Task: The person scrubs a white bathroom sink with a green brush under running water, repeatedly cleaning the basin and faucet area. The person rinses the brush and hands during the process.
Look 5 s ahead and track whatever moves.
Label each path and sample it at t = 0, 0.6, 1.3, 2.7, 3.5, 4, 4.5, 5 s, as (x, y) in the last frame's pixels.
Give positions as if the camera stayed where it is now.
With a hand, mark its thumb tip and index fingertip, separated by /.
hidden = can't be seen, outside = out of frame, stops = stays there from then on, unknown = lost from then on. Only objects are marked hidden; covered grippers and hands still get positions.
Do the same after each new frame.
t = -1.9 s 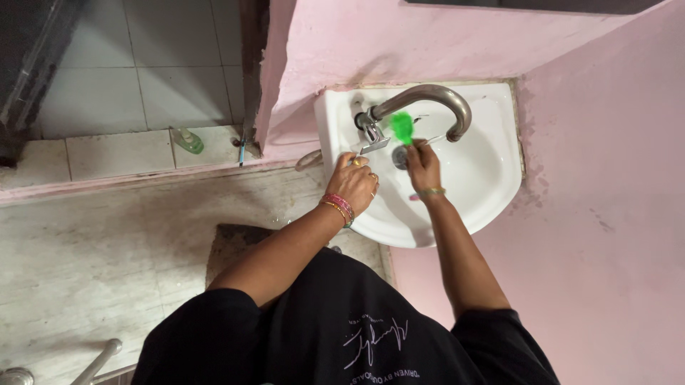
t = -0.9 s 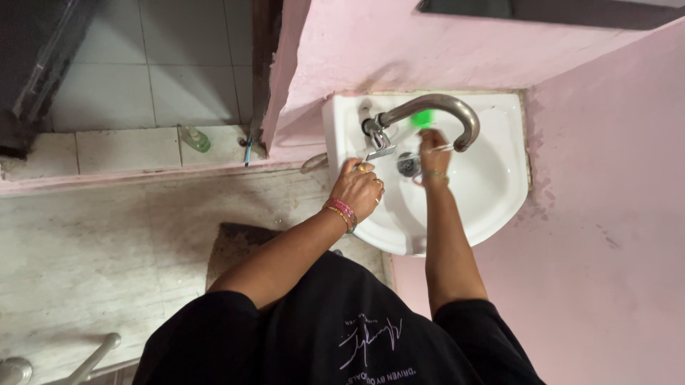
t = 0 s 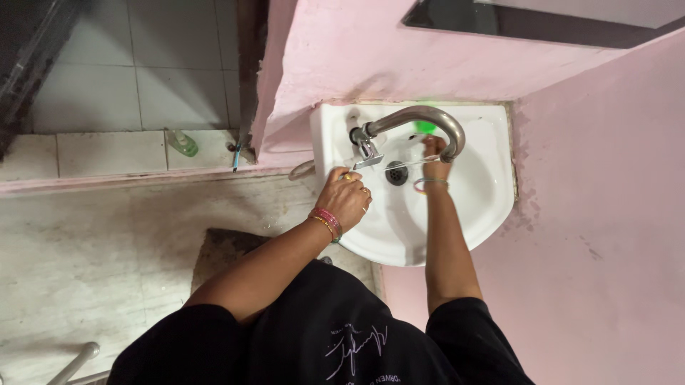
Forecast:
green scrub brush: (427, 130) (483, 138) (497, 178) (487, 189) (386, 166) (384, 174) (374, 191) (366, 196)
left hand: (363, 200)/(362, 206) (363, 200)/(360, 205) (363, 199)/(358, 200) (365, 199)/(360, 201) (368, 202)/(363, 203) (366, 200)/(361, 199) (398, 204)/(391, 189) (428, 196)/(436, 194)
right hand: (443, 139)/(438, 142) (475, 141)/(467, 150) (493, 180)/(494, 188) (485, 193)/(488, 201) (397, 173)/(394, 174) (382, 181)/(379, 181) (373, 205)/(375, 194) (368, 211)/(369, 205)

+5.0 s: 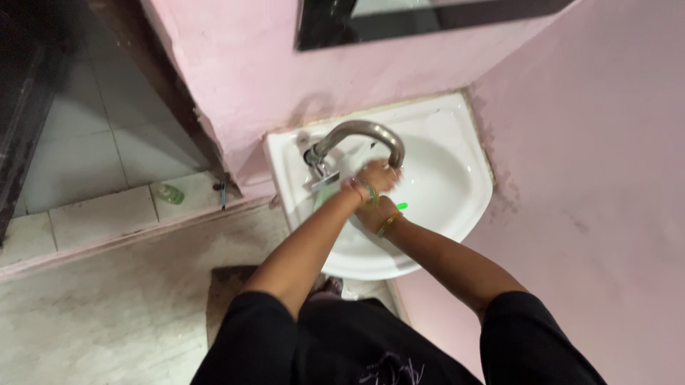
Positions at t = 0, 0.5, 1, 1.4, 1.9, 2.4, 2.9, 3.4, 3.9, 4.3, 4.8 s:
green scrub brush: (351, 200) (341, 189) (338, 193) (340, 191) (376, 164) (405, 120) (362, 156) (379, 161) (436, 150) (439, 138) (437, 136)
left hand: (406, 186)/(415, 183) (423, 191)/(410, 199) (436, 189)/(443, 195) (436, 180)/(427, 191) (358, 211)/(355, 208) (354, 232)/(340, 234) (357, 224)/(346, 232) stops
right hand: (355, 213)/(356, 208) (360, 188)/(366, 187) (349, 189)/(357, 193) (345, 186)/(355, 188) (378, 172)/(384, 168) (412, 132)/(410, 138) (367, 163)/(366, 171) (388, 165)/(392, 170) (429, 147)/(427, 147) (424, 141)/(426, 143) (421, 144)/(427, 143)

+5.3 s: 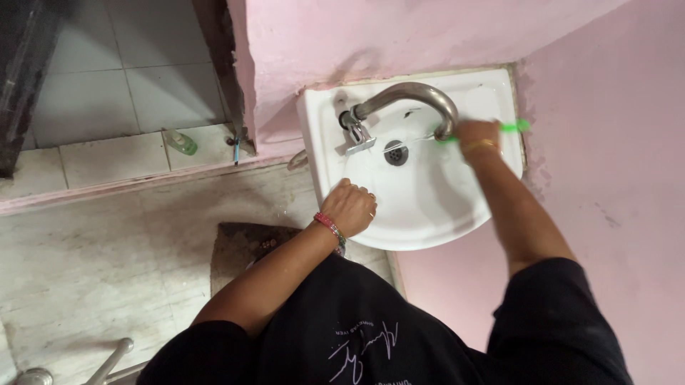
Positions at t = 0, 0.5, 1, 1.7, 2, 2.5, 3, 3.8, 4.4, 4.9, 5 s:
green scrub brush: (469, 135) (427, 191) (439, 204) (438, 230) (429, 232) (382, 225) (348, 177) (392, 190) (371, 123) (376, 145) (367, 156)
left hand: (371, 206)/(365, 210) (371, 203)/(363, 209) (370, 205)/(362, 210) (376, 204)/(365, 206) (383, 195)/(371, 195) (340, 198)/(343, 188) (319, 191)/(318, 179) (345, 201)/(345, 200) (361, 182)/(359, 183) stops
right hand: (453, 134)/(457, 130) (432, 185)/(439, 181) (456, 188)/(472, 193) (445, 231)/(446, 232) (424, 232)/(431, 238) (385, 226)/(385, 211) (346, 194)/(360, 167) (396, 205)/(397, 197) (374, 147)/(374, 134) (373, 163)/(383, 146) (368, 181)/(374, 160)

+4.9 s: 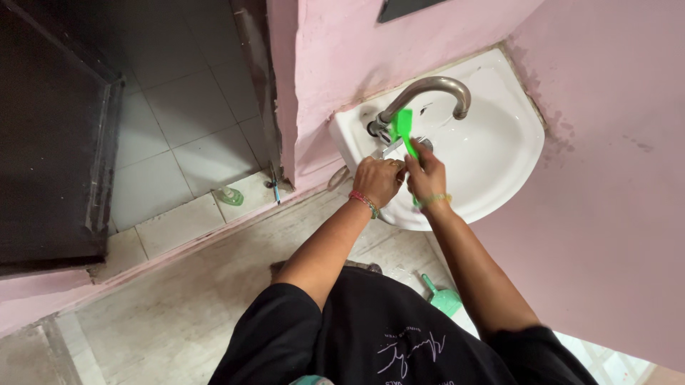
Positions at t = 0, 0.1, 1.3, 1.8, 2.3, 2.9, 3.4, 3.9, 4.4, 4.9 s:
green scrub brush: (406, 135) (401, 145) (455, 89) (457, 135) (425, 95) (404, 144) (402, 130) (406, 134) (470, 84) (515, 86)
right hand: (407, 151)/(412, 134) (407, 167)/(409, 147) (449, 126)/(450, 111) (456, 155)/(462, 140) (431, 133)/(427, 116) (417, 160)/(414, 143) (407, 142)/(409, 131) (415, 154)/(414, 134) (478, 105)/(479, 93) (512, 92)/(514, 94)

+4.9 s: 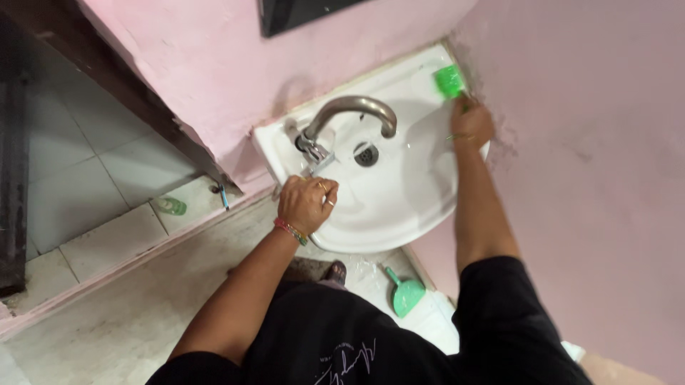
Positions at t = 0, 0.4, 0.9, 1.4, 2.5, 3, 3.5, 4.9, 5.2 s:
green scrub brush: (456, 91) (478, 137) (389, 212) (402, 186) (370, 198) (423, 197) (442, 199) (390, 93) (333, 126)
right hand: (453, 98)/(456, 99) (480, 146)/(481, 142) (400, 218)/(396, 212) (402, 194)/(400, 188) (384, 200)/(378, 191) (422, 212)/(422, 207) (440, 213)/(436, 210) (392, 108)/(397, 98) (353, 138)/(352, 128)

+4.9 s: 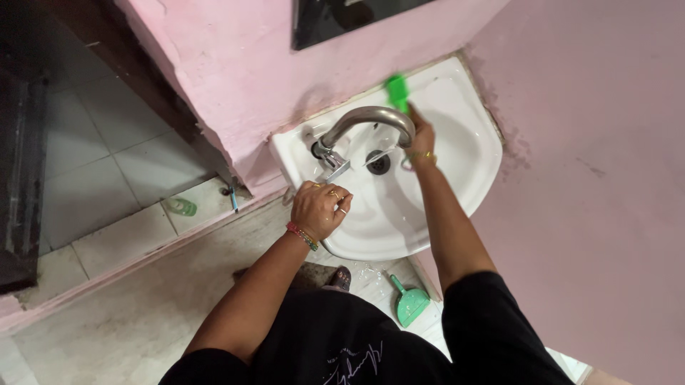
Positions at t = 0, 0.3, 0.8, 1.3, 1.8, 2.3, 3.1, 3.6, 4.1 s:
green scrub brush: (401, 103) (345, 133) (377, 125) (349, 138) (372, 137) (450, 118) (411, 191) (378, 166) (355, 187)
right hand: (403, 118)/(408, 108) (364, 145)/(363, 135) (383, 137)/(387, 131) (364, 146)/(364, 133) (379, 154)/(380, 147) (452, 130)/(457, 121) (419, 210)/(408, 196) (391, 176)/(386, 169) (365, 195)/(362, 185)

